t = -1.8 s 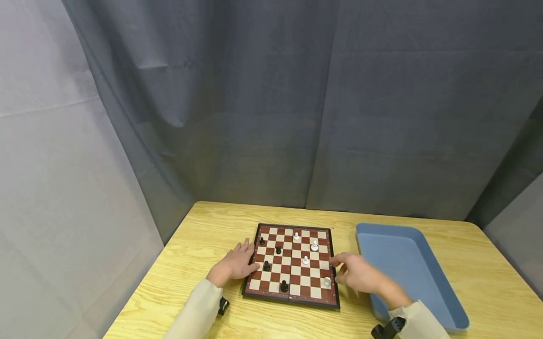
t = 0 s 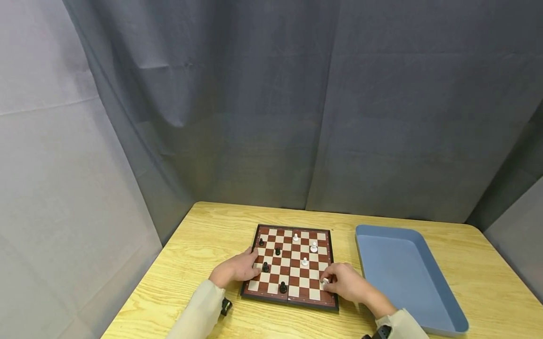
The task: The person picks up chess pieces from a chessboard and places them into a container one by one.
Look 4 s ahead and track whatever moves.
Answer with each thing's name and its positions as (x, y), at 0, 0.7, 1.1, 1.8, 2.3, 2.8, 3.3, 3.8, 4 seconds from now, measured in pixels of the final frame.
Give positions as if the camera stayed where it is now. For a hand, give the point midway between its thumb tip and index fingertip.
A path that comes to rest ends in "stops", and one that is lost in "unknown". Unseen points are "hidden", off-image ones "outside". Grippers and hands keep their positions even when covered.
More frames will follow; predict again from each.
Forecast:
small white chess piece: (325, 282) (335, 267) (349, 254) (371, 242) (374, 241) (375, 242) (374, 240) (361, 242) (361, 242)
right hand: (327, 281) (337, 266) (350, 255) (372, 245) (376, 244) (378, 243) (377, 241) (376, 238) (368, 237)

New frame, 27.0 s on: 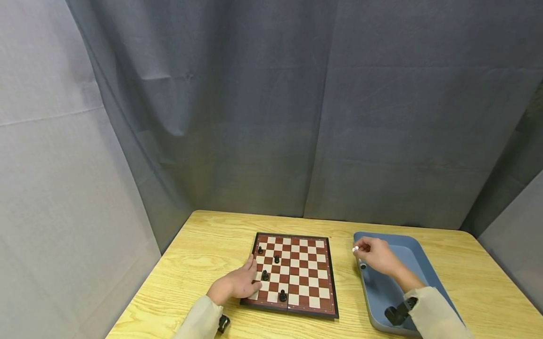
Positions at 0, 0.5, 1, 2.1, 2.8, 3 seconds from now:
white chess pawn: (356, 250) (369, 251) (380, 255) (374, 268) stops
right hand: (358, 248) (372, 252) (382, 255) (382, 258) (373, 255) (368, 256)

